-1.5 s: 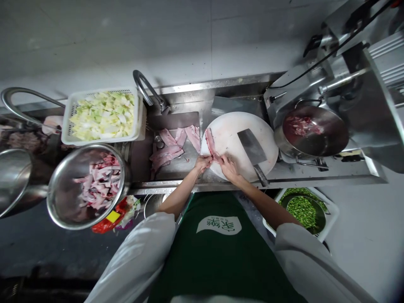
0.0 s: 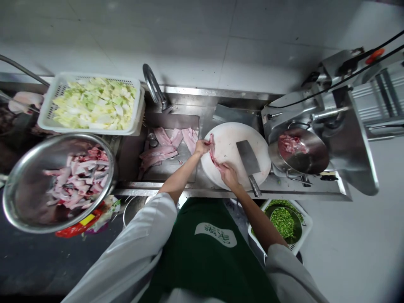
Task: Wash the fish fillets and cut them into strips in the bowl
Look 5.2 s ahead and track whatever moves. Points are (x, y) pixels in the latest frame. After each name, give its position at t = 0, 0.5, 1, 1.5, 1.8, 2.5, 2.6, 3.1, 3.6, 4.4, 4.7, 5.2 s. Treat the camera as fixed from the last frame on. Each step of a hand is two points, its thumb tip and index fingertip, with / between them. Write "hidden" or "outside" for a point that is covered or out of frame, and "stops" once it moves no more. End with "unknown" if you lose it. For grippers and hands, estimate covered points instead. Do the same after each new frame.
steel cleaver: (249, 161) (249, 161) (249, 161) (249, 161) (249, 161) (249, 161) (249, 161) (250, 159) (235, 149) (228, 151) (233, 136) (216, 151)
pink fish fillet with a red edge: (212, 153) (213, 152) (214, 151) (213, 150) (212, 150) (211, 153) (216, 156) (223, 162) (217, 166) (210, 168) stops
left hand: (214, 145)/(211, 146) (213, 144)/(212, 143) (212, 144)/(212, 143) (211, 143)/(209, 142) (200, 132)/(198, 132) (191, 150)/(194, 146) (208, 154)/(214, 150) (207, 167)/(204, 163) (197, 173)/(193, 169) (196, 172)/(192, 168) stops
right hand: (219, 168)/(215, 164) (219, 168)/(215, 161) (219, 169)/(215, 161) (219, 168)/(215, 162) (220, 169)/(216, 163) (223, 172)/(217, 164) (234, 171)/(230, 164) (252, 177)/(253, 170) (243, 167)/(241, 169) (233, 169)/(232, 171) (234, 163)/(232, 164) (223, 169)/(222, 170)

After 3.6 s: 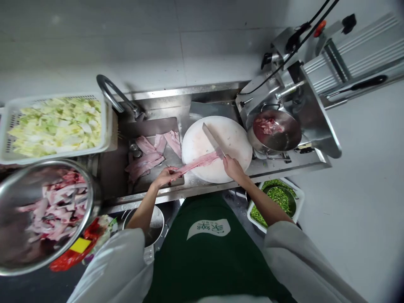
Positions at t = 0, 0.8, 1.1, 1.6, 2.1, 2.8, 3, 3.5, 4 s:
steel cleaver: (215, 142) (209, 146) (210, 130) (197, 148) (212, 147) (195, 151) (209, 150) (201, 152) (200, 140)
pink fish fillet with a red edge: (198, 162) (189, 166) (189, 165) (188, 165) (201, 159) (199, 161) (200, 163) (209, 158) (212, 158)
left hand: (182, 173)/(179, 170) (180, 172)/(177, 169) (179, 173)/(174, 170) (179, 174)/(175, 171) (193, 165)/(190, 163) (189, 168)/(184, 168) (195, 166)/(193, 166) (199, 168)/(201, 169) (173, 169)/(176, 170)
right hand: (225, 158)/(224, 160) (217, 162)/(217, 164) (215, 156)/(215, 157) (206, 164)/(206, 166) (221, 162)/(221, 166) (206, 166)/(207, 169) (216, 165)/(217, 169) (207, 170)/(207, 173) (205, 161)/(206, 167)

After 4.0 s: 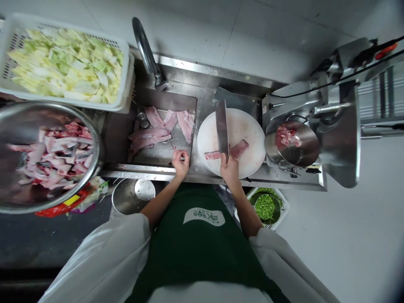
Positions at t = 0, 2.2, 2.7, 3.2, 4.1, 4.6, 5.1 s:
steel cleaver: (222, 130) (212, 136) (235, 152) (230, 147) (247, 132) (238, 117) (227, 125)
long pink fish fillet: (151, 137) (151, 137) (159, 137) (168, 137) (205, 148) stops
left hand: (184, 152)/(186, 154) (156, 137)/(153, 142) unknown
right hand: (222, 154)/(219, 159) (212, 154)/(215, 161) (230, 170)/(232, 176) (230, 160)/(232, 163) (250, 149)/(250, 147) (239, 142)/(238, 140) (230, 146)/(230, 144)

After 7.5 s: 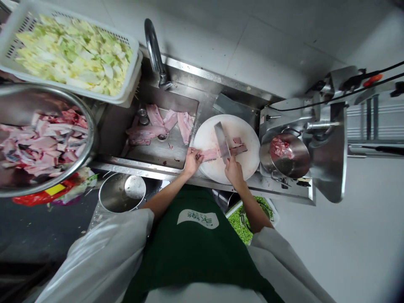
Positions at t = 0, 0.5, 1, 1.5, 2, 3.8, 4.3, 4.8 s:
steel cleaver: (223, 143) (216, 155) (207, 150) (252, 147) (242, 159) (195, 138) (211, 146) hidden
long pink fish fillet: (217, 153) (223, 153) (225, 151) (227, 150) (224, 151) hidden hidden hidden
left hand: (202, 157)/(202, 154) (197, 156)/(198, 156) (202, 161)/(204, 160) (218, 157)/(220, 146) (228, 156)/(230, 144) (31, 135)/(11, 112) (68, 139)/(67, 127) (93, 144)/(96, 137)
right hand: (227, 161)/(228, 158) (221, 168)/(221, 166) (212, 168)/(212, 166) (248, 166)/(252, 161) (240, 167)/(240, 169) (202, 158)/(201, 156) (203, 168)/(204, 168) unknown

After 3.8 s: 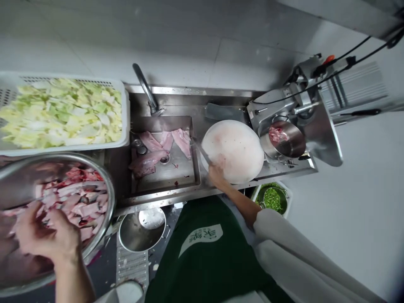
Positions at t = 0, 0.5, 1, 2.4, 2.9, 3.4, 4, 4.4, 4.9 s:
steel cleaver: (203, 153) (220, 155) hidden (242, 167) (242, 167) stops
pink fish fillet: hidden hidden hidden hidden (144, 169) (146, 168) (155, 143) (174, 141) (173, 143)
left hand: (62, 212)/(38, 198) (101, 202)/(95, 190) (122, 196)/(122, 189) unknown
right hand: (216, 169)/(214, 167) (220, 178)/(220, 177) unknown

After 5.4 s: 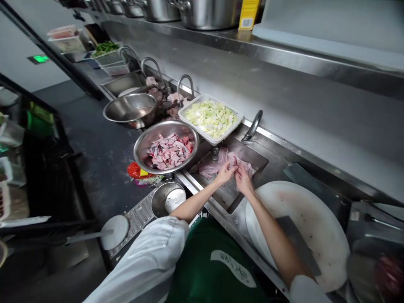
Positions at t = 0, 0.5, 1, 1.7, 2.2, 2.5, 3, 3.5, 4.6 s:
steel cleaver: (299, 244) (299, 244) (299, 244) (299, 244) (299, 244) (299, 244) (303, 252) (330, 260) (306, 214)
pink fish fillet: (235, 164) (228, 165) (231, 178) (235, 180) (255, 188) (267, 192) (266, 197) (280, 215) (269, 208)
left hand: (241, 165)/(236, 167) (228, 160)/(224, 155) (234, 179)/(231, 177) (228, 178)/(226, 180) (235, 180)/(231, 182) unknown
right hand: (237, 174)/(239, 164) (237, 174)/(235, 172) (241, 184)/(239, 181) (247, 189)/(246, 187) (254, 176)/(254, 181) (275, 192)/(273, 195) (304, 289)/(304, 279) (316, 285)/(314, 279) (297, 238)/(295, 239)

